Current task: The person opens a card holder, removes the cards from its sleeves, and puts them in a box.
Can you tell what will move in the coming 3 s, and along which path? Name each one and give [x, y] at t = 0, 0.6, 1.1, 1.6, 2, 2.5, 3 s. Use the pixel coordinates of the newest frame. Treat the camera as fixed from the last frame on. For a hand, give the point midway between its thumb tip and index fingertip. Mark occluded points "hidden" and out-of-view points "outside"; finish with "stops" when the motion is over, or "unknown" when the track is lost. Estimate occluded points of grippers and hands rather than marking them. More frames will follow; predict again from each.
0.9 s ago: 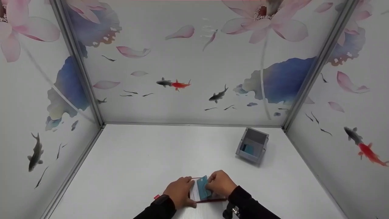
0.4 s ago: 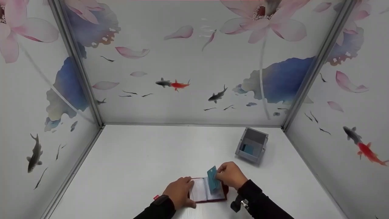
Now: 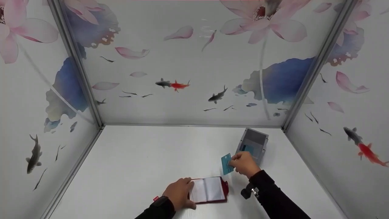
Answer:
teal card: [227, 164] [244, 148] [251, 146] [249, 145] [249, 146] [247, 146] hidden
right hand: [232, 163] [252, 149] [257, 142] [258, 143] [254, 146] [253, 148] [253, 150]

